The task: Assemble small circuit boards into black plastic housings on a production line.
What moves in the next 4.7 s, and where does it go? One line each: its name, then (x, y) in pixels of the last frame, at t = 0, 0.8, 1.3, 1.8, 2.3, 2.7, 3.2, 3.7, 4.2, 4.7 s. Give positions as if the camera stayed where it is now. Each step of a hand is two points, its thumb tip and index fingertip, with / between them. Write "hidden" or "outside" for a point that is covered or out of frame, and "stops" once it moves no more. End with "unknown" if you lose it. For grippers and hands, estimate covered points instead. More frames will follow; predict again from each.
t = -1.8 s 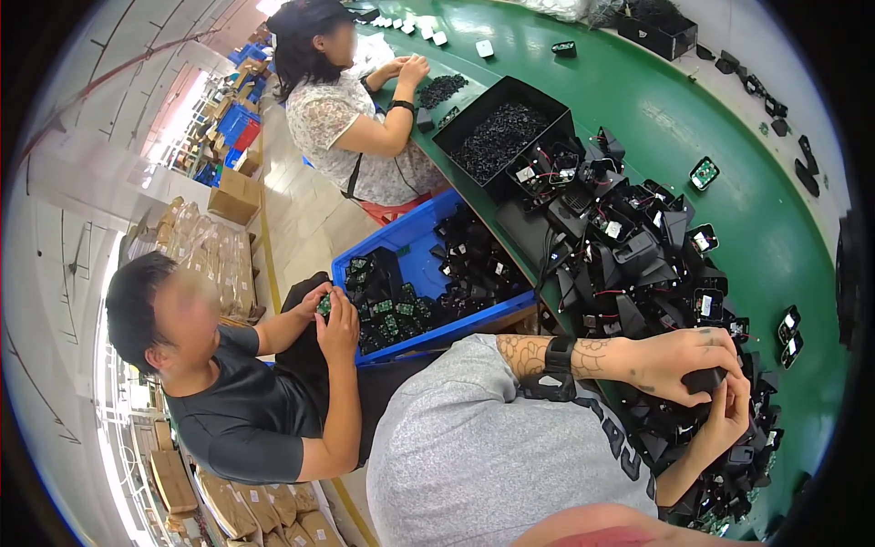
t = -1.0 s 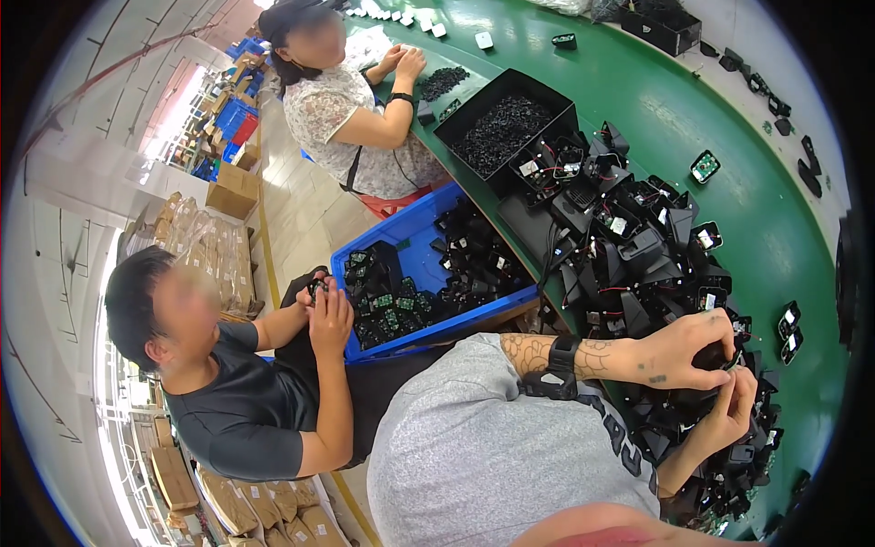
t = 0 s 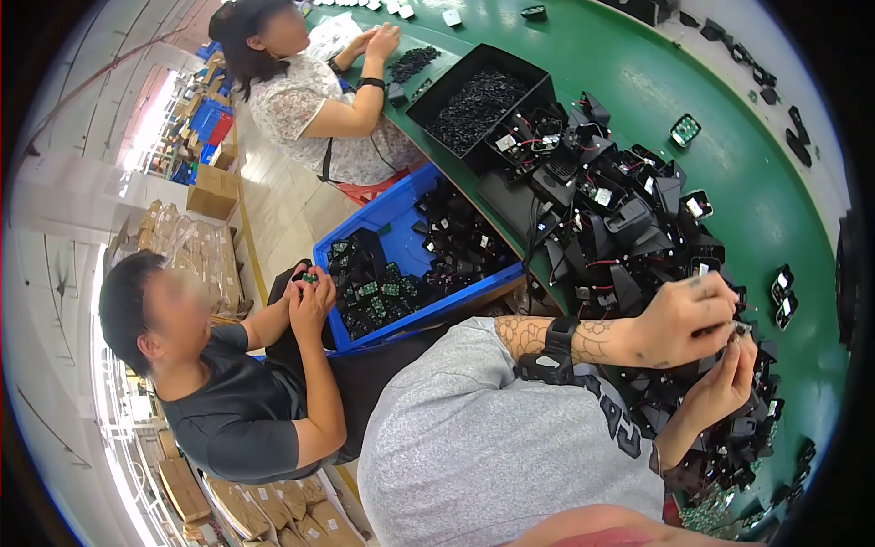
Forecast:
black plastic housing: hidden (697, 319) (698, 333) (689, 312) (692, 320) (693, 316) (691, 330) (709, 330) (707, 341) (699, 337)
green circuit board: (738, 332) (720, 320) (724, 328) (712, 321) (715, 333) (713, 335) (713, 345) (722, 353) (720, 353) (711, 355)
left hand: (721, 331)/(718, 323) (713, 314)/(718, 306) (713, 326)/(724, 326) (710, 321)/(708, 316) (712, 331)/(710, 325) (715, 327)/(711, 326) (709, 341)/(708, 334) (710, 356)/(725, 317) (708, 348)/(725, 331) (690, 357)/(719, 336)
right hand: (731, 345)/(731, 336) (712, 340)/(724, 340) (719, 344)/(730, 343) (706, 342)/(721, 339) (707, 349)/(721, 338) (703, 354)/(718, 338) (700, 357)/(718, 344) (722, 359)/(733, 336) stops

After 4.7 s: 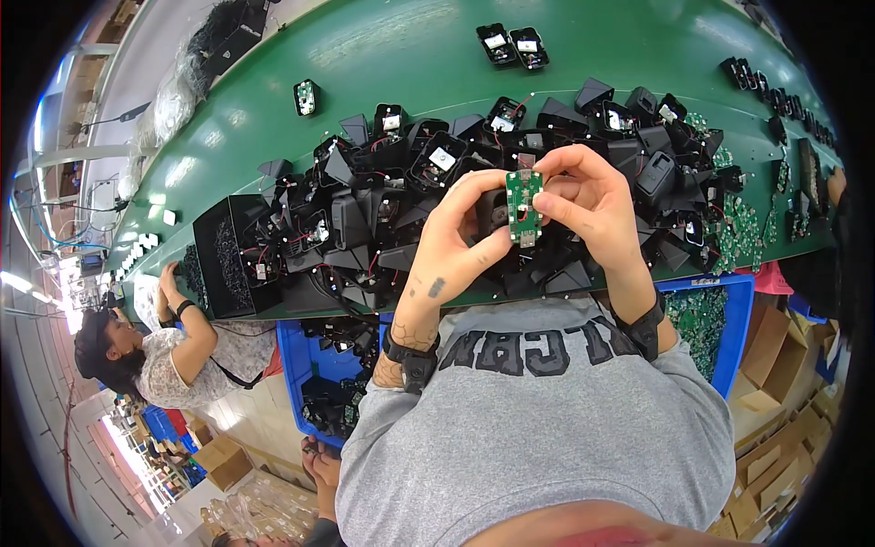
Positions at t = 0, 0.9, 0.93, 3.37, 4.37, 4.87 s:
black plastic housing: (495, 212) (501, 201) (502, 202) (333, 86) (325, 91) (321, 93)
green circuit board: (524, 206) (512, 223) (514, 222) (334, 85) (324, 90) (320, 92)
black plastic housing: (496, 44) (496, 44) (496, 44) (496, 44) (560, 47) (616, 178)
left hand: (508, 236)/(514, 182) (489, 226)/(491, 148) (490, 227)/(493, 149) (326, 102)/(331, 84) (426, 53)/(421, 38) (408, 171)/(414, 116)
right hand: (540, 200)/(541, 165) (534, 217)/(531, 185) (534, 215)/(530, 183) (754, 225)/(757, 222) (765, 204)/(769, 203) (786, 212)/(787, 204)

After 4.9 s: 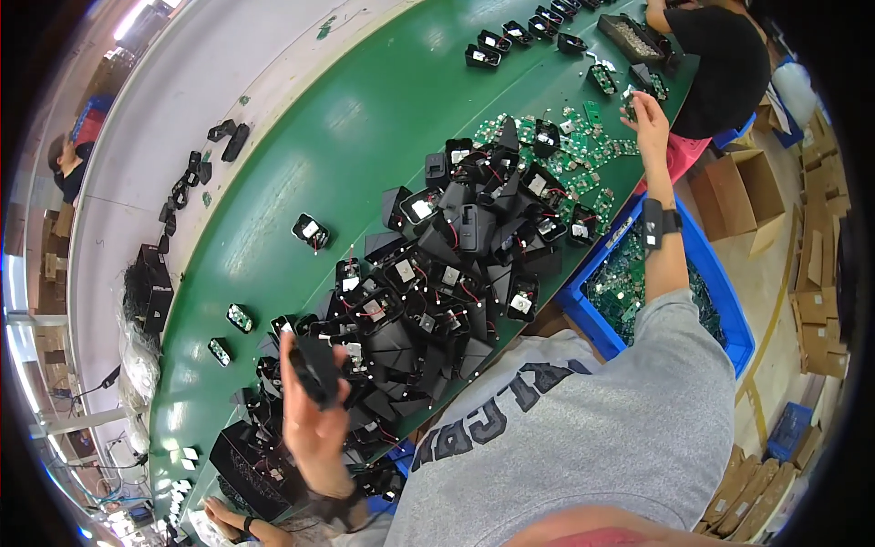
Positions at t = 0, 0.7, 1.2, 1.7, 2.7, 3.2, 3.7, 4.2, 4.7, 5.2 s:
black plastic housing: (314, 369) (365, 370) (342, 364) (356, 364) (381, 368) (386, 374) (370, 383) (365, 384) (351, 412) (345, 407)
green circuit board: (629, 104) (617, 126) (456, 328) (426, 347) (418, 354) (414, 355) (400, 350) (392, 355) (384, 351) (368, 356)
left hand: (289, 383)/(280, 335) (366, 385)/(355, 334) (385, 361)/(353, 317) (403, 364)/(357, 324) (425, 366)/(383, 319) (433, 370)/(397, 336) (413, 360)/(376, 350) (415, 361)/(374, 347) (400, 370)/(360, 362) (383, 366)/(344, 369)
right hand: (634, 101)/(629, 92) (608, 125)/(623, 113) (479, 362)/(463, 313) (456, 371)/(433, 338) (438, 354)/(437, 348) (432, 351)/(428, 346) (416, 347)/(418, 341) (406, 352)/(405, 345) (405, 325)/(388, 331) (384, 341)/(385, 333)

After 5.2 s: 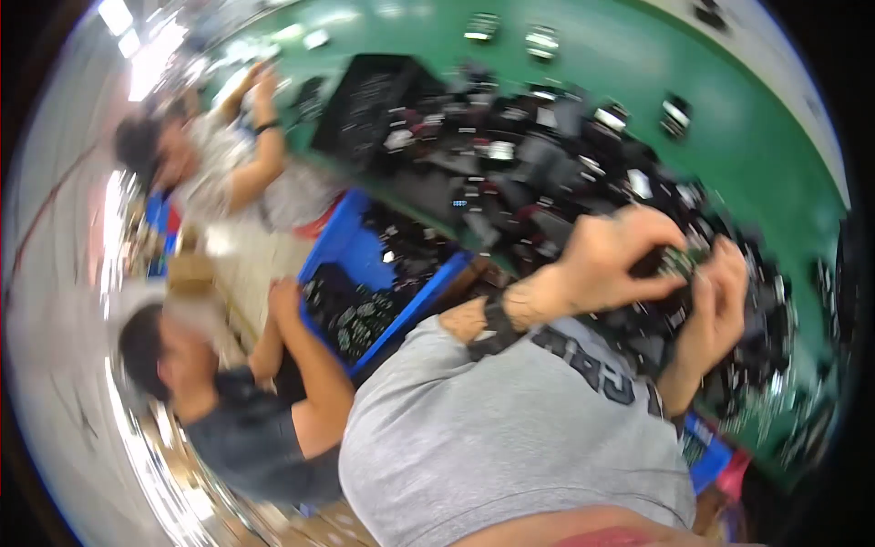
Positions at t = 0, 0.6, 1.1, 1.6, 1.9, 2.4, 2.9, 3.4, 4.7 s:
black plastic housing: (654, 263) (643, 268) (649, 265) (654, 263) (653, 254) (658, 257) (654, 260) (660, 254) (628, 98)
green circuit board: (680, 261) (676, 258) (676, 258) (676, 258) (672, 280) (681, 281) (673, 278) (666, 264) (630, 97)
left hand: (673, 280)/(676, 244) (659, 273)/(670, 248) (667, 279)/(677, 262) (663, 275)/(672, 246) (663, 279)/(667, 237) (661, 299)/(685, 244) (648, 285)/(670, 237) (652, 258)/(668, 202) (629, 109)/(633, 69)
right hand: (695, 276)/(701, 275) (672, 276)/(682, 273) (681, 276)/(689, 277) (680, 271)/(692, 261) (665, 326)/(674, 282) (671, 318)/(699, 274) (650, 316)/(689, 271) (649, 300)/(674, 267) (782, 346)/(798, 325)

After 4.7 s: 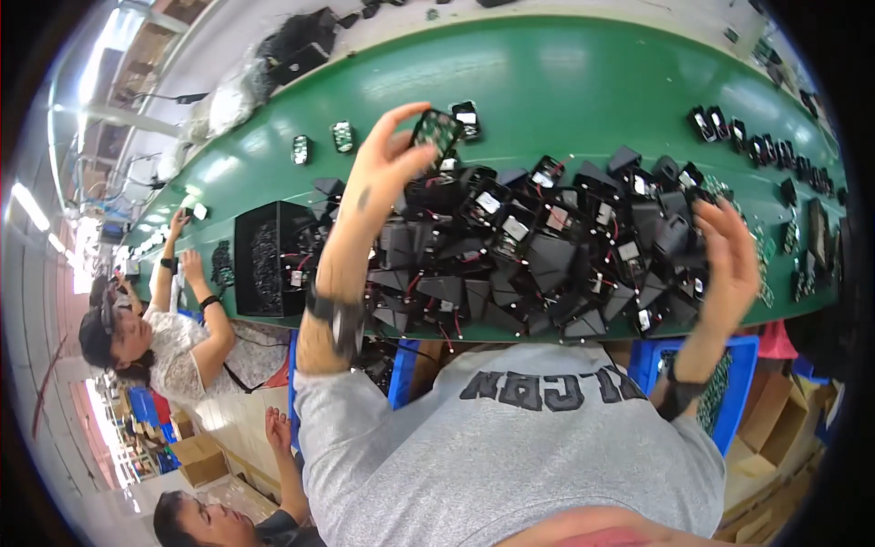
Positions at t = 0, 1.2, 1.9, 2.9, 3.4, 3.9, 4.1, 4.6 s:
black plastic housing: (435, 139) hidden (383, 128) stops
green circuit board: (436, 137) hidden (381, 127) stops
black plastic housing: (466, 120) (422, 86) (550, 246) (553, 243) (547, 238) (553, 243) (539, 254) (528, 261)
green circuit board: hidden hidden (602, 278) (576, 283) (574, 244) (569, 252) (562, 260) (557, 260)
left hand: (436, 151)/(426, 110) (395, 77)/(410, 71) (533, 229)/(549, 200) (553, 240)/(558, 208) (562, 269)/(540, 199) (554, 269)/(541, 205) (544, 283)/(543, 223) (546, 290)/(530, 232)
right hand: (716, 232)/(721, 200) (791, 272)/(802, 254) (626, 264)/(624, 242) (600, 273)/(598, 247) (591, 264)/(596, 229) (590, 270)/(593, 253) (585, 259)/(574, 253) (592, 268)/(580, 267)

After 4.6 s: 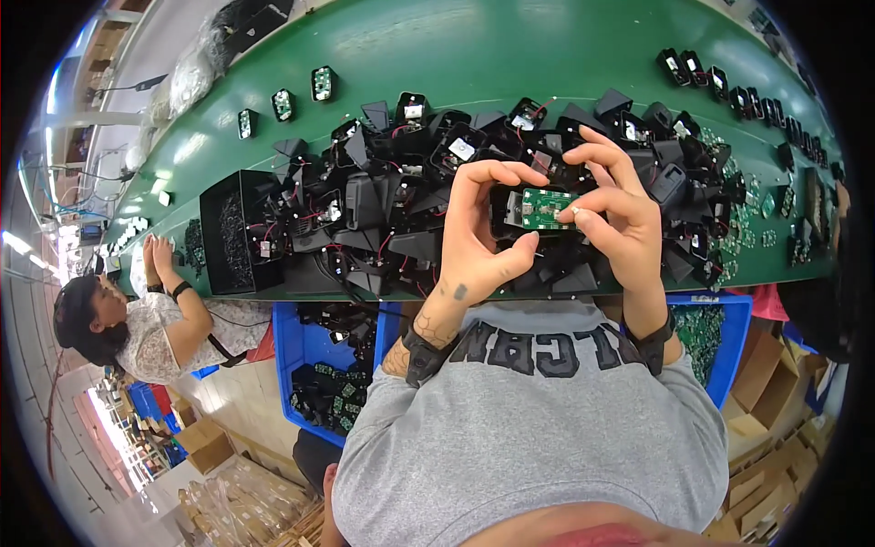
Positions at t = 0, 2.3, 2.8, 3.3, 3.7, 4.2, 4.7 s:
black plastic housing: (514, 211) (534, 229) (518, 206) (521, 205) (512, 194) (512, 201) (497, 216)
green circuit board: (547, 209) (549, 217) (548, 203) (544, 204) (535, 189) (534, 197) (532, 188)
left hand: (535, 243)/(515, 179) (555, 267)/(524, 266) (539, 224)/(516, 173) (535, 210)/(526, 175) (525, 210)/(517, 180) (528, 209)/(519, 187) (522, 200)/(511, 197)
right hand: (585, 219)/(572, 217) (554, 247)/(554, 251) (551, 224)/(550, 218) (574, 196)/(562, 187) (574, 195)/(566, 186) (569, 201)/(561, 199) (548, 210)/(556, 205)

